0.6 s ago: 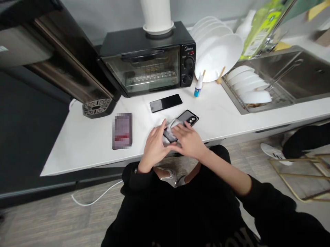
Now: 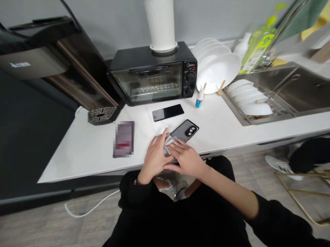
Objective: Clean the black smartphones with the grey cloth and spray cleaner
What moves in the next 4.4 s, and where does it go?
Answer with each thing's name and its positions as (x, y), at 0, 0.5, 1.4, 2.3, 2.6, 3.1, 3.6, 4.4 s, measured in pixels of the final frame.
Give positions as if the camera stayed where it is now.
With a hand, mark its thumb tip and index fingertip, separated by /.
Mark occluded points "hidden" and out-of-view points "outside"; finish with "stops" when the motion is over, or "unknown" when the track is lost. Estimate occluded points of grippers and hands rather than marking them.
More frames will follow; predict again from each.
black smartphone with grey back: (182, 134) (181, 134) (182, 134) (179, 137) (178, 137) (177, 133) (175, 135) hidden
grey cloth: (170, 142) (169, 142) (168, 143) (171, 131) (180, 131) (181, 124) (183, 130) (162, 154)
left hand: (173, 152)/(168, 129) (172, 153)/(168, 129) (173, 152)/(167, 129) (167, 145)/(167, 142) (166, 145)/(168, 142) (166, 143)/(165, 141) (166, 144)/(164, 142) unknown
right hand: (165, 165)/(167, 147) (163, 169)/(166, 149) (167, 160)/(170, 144) (173, 140)/(167, 131) (174, 147)/(178, 125) (173, 146)/(178, 122) (175, 140)/(180, 119) (159, 179)/(155, 145)

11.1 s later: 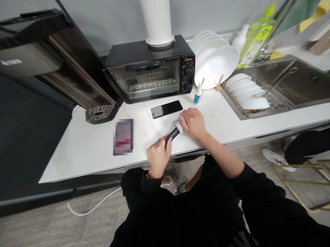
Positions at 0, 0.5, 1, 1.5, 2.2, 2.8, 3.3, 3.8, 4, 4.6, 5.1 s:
black smartphone with grey back: (176, 132) (176, 133) (184, 121) (185, 122) (173, 134) (172, 137) (182, 124) (183, 124) (174, 136) (175, 136) (173, 138)
grey cloth: (178, 126) (176, 127) (163, 139) (161, 135) (172, 131) (170, 131) (162, 142) (160, 147) (178, 129) (174, 130) (170, 136)
left hand: (169, 139)/(166, 140) (169, 140)/(167, 139) (166, 141)/(165, 143) (165, 142)/(165, 145) (169, 141)/(168, 142) (168, 141)/(167, 142) (166, 143)/(166, 146) (166, 144)/(166, 148) (170, 141)/(169, 139) (169, 140)/(167, 141) (168, 141)/(167, 142)
right hand: (177, 118)/(178, 122) (179, 117)/(180, 123) (166, 135)/(164, 127) (158, 134)/(159, 135) (167, 126)/(173, 130) (170, 123)/(169, 128) (162, 133)/(162, 137) (160, 139)/(159, 141) (175, 120)/(174, 124) (173, 121)/(170, 125) (171, 126)/(167, 129)

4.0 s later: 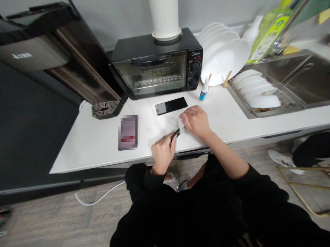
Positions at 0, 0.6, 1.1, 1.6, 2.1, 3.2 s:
black smartphone with grey back: (177, 132) (179, 133) (176, 135) (187, 118) (189, 119) (175, 133)
grey cloth: (181, 126) (178, 127) (174, 132) (168, 138) (169, 138) (176, 128)
left hand: (173, 137)/(172, 136) (173, 137)/(170, 137) (171, 138)/(171, 138) stops
right hand: (180, 116)/(178, 121) (178, 117)/(174, 121) (175, 122)/(171, 125) (168, 128)/(165, 131) (170, 130)/(166, 133) (175, 119)/(174, 123)

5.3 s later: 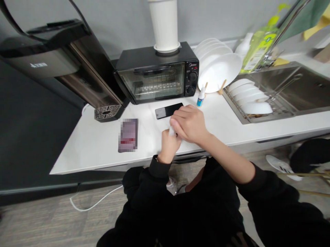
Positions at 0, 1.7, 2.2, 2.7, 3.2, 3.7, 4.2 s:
black smartphone with grey back: hidden hidden hidden hidden (185, 130) (194, 125) (199, 123)
grey cloth: (172, 130) (169, 130) (198, 111) (196, 119) (195, 125) (188, 126) (196, 124)
left hand: (180, 129)/(181, 132) (179, 126)/(179, 131) (181, 129)/(181, 132) (183, 131)/(182, 136) (179, 134)/(180, 131) (176, 137)/(179, 138) (177, 138)/(180, 140)
right hand: (171, 116)/(175, 122) (168, 113)/(172, 119) (172, 121)/(175, 124) (175, 118)/(180, 123) (198, 114)/(193, 123) (170, 140)/(165, 127) (171, 135)/(171, 128)

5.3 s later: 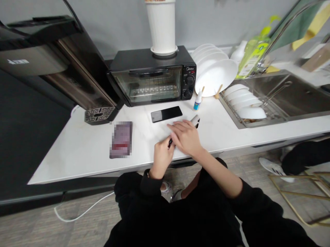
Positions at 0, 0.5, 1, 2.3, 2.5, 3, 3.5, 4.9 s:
black smartphone with grey back: (172, 141) (193, 127) (187, 129) (190, 128) (181, 138) (177, 140) (189, 129) hidden
grey cloth: (194, 121) (189, 127) (181, 134) (187, 129) (185, 130) (184, 131) (184, 132) (183, 134)
left hand: (175, 140)/(177, 139) (173, 141)/(176, 141) (172, 141)/(174, 143) (171, 144)/(174, 146) (175, 141)/(177, 137) (174, 141)/(176, 140) (171, 143)/(174, 145) unknown
right hand: (171, 133)/(167, 127) (169, 135)/(164, 133) (160, 143)/(157, 137) (165, 142)/(165, 139) (181, 123)/(179, 127) (176, 128)/(176, 129) (163, 143)/(161, 137) (164, 146)/(160, 137)

